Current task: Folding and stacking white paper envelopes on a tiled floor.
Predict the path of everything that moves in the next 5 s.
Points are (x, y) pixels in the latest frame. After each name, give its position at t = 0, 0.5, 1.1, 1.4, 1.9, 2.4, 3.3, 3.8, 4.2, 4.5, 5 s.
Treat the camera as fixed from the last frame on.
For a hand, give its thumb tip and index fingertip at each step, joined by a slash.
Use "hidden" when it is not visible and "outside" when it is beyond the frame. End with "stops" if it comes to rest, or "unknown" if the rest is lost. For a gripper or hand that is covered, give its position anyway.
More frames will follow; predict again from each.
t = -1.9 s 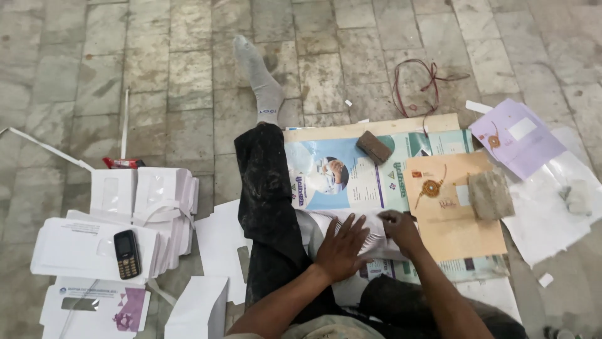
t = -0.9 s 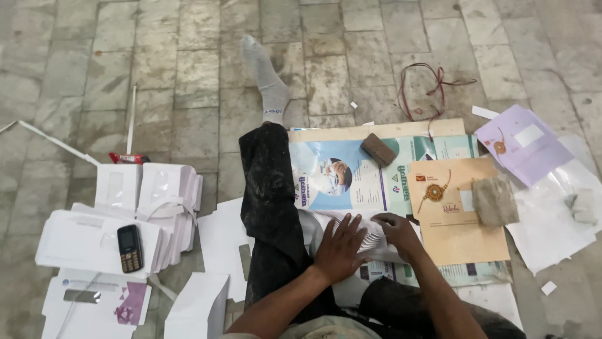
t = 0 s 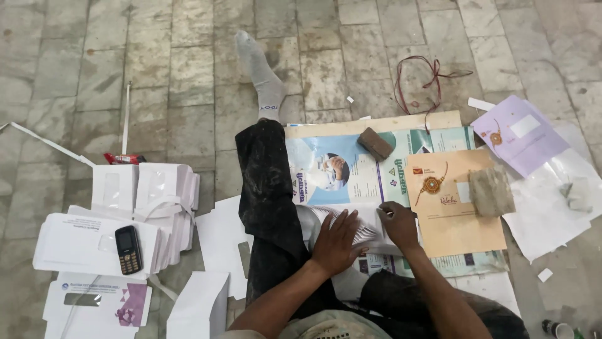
left hand: (364, 249)/(357, 222) (363, 248)/(357, 222) (355, 233)/(350, 213) (348, 234)/(346, 214) (347, 229)/(343, 211) (344, 219)/(340, 206) (345, 220)/(341, 207) (345, 230)/(344, 207) (336, 220)/(339, 206) (330, 218)/(338, 208) (330, 215)/(339, 204)
right hand: (376, 217)/(378, 211) (376, 212)/(371, 211) (378, 235)/(375, 221) (377, 239)/(371, 216) (377, 235)/(372, 220) (371, 231)/(369, 223) (372, 230)/(368, 216) (366, 228)/(365, 222) (372, 238)/(368, 230) (372, 236)/(367, 222) (369, 231)/(367, 215)

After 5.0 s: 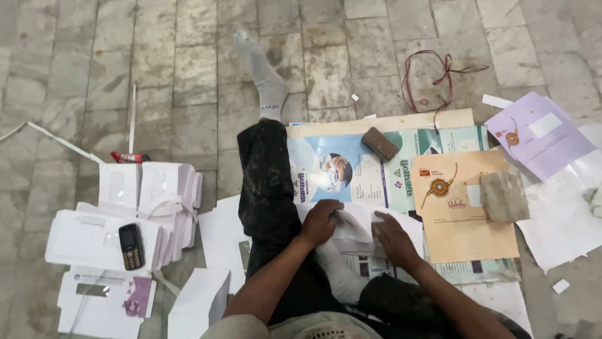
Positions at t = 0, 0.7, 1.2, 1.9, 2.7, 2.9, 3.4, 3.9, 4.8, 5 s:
right hand: (372, 232)/(370, 216) (373, 241)/(369, 229) (363, 227)/(363, 216) (370, 230)/(371, 227) (370, 245)/(365, 230) (364, 224)/(365, 208) (362, 234)/(357, 214) (366, 242)/(359, 229) (354, 226)/(357, 219) (356, 226)/(356, 218)

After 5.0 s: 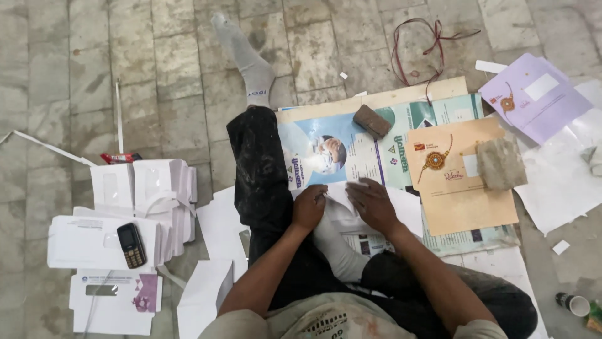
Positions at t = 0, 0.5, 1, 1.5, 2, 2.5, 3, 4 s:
stack of white envelopes: (355, 206) (351, 206) (354, 205) (358, 205) (363, 209) (363, 204) (361, 208) (339, 206)
left hand: (322, 197)/(325, 187) (320, 195)/(321, 186) (327, 198)/(324, 186) (321, 191)/(325, 190) (332, 194)/(333, 184) (348, 204)/(342, 176) (346, 186)/(346, 184) (362, 215)/(371, 186)
right hand: (351, 200)/(350, 191) (346, 202)/(346, 192) (357, 210)/(355, 204) (349, 218)/(345, 193) (344, 220)/(347, 215) (342, 223)/(347, 205) (361, 240)/(348, 217) (398, 208)/(411, 208)

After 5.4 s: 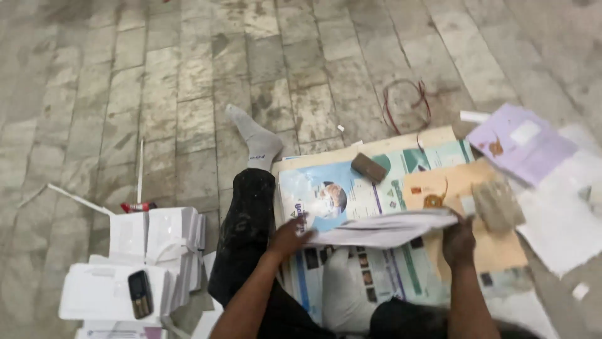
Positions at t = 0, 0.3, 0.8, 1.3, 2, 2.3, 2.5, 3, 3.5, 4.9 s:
stack of white envelopes: (378, 231) (345, 218) (347, 237) (342, 228) (347, 258) (348, 248) (360, 260) (401, 273) (367, 222) (338, 226)
left hand: (315, 230)/(306, 213) (287, 199)/(298, 207) (368, 251)/(361, 211) (367, 234)/(372, 211) (364, 251)/(364, 223) (340, 254)/(311, 233) (364, 282)/(335, 272) (395, 326)/(397, 309) (333, 236)/(328, 207) (363, 246)/(360, 210)
right hand: (475, 213)/(440, 202) (390, 190)/(377, 186) (403, 217)/(391, 207) (387, 210)/(382, 203) (399, 216)/(391, 214) (400, 221)/(395, 215) (389, 220)/(385, 210) (359, 249)/(351, 245) (426, 201)/(413, 198) (382, 219)/(385, 201)

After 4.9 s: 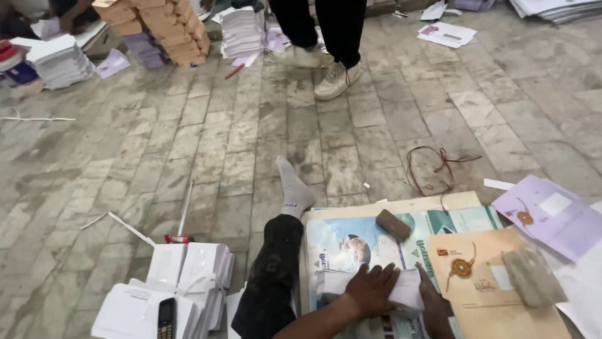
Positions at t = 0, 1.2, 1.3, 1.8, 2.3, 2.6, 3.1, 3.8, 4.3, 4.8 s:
stack of white envelopes: (371, 287) (375, 314) (380, 325) (439, 262) (415, 286) (413, 304) (440, 292) (376, 287) (382, 290) (385, 306)
left hand: (397, 313)/(395, 274) (399, 310)/(391, 289) (382, 323)/(363, 299) (394, 258)/(401, 279) (389, 273)/(386, 286) (383, 324)/(381, 295) (391, 329)/(410, 289) (333, 256)/(337, 253) (324, 244)/(338, 262) (404, 338)/(417, 301)
right hand: (419, 288)/(423, 270) (409, 308)/(418, 288) (401, 295)/(414, 279) (380, 299)/(374, 272) (502, 302)/(454, 255) (452, 287)/(456, 274) (482, 265)/(486, 259) (450, 274)/(437, 261) (447, 272)/(417, 270) (423, 295)/(418, 291)

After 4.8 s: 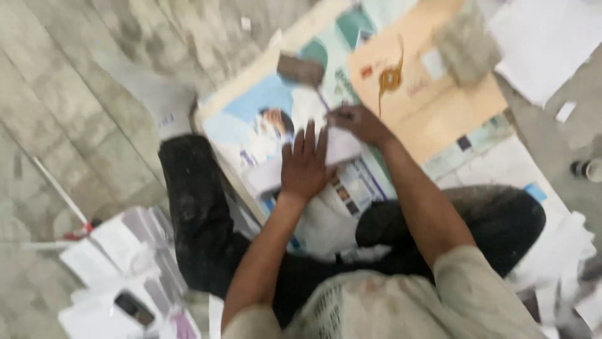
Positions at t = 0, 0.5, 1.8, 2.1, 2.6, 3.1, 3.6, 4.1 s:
stack of white envelopes: (303, 160) (300, 135) (291, 174) (292, 181) (278, 154) (282, 240) (263, 277) outside
left hand: (332, 175)/(323, 138) (251, 155)/(254, 154) (290, 162)/(278, 163) (275, 159)/(269, 175) (245, 178)/(261, 166) (269, 282)/(265, 252) (250, 310)/(242, 272) outside
right hand: (329, 121)/(325, 117) (341, 133)/(338, 103) (296, 144)/(298, 115) (299, 147)/(294, 117) (353, 131)/(306, 129) (288, 207)/(288, 181) (254, 254)/(258, 227) (263, 276)/(254, 255)

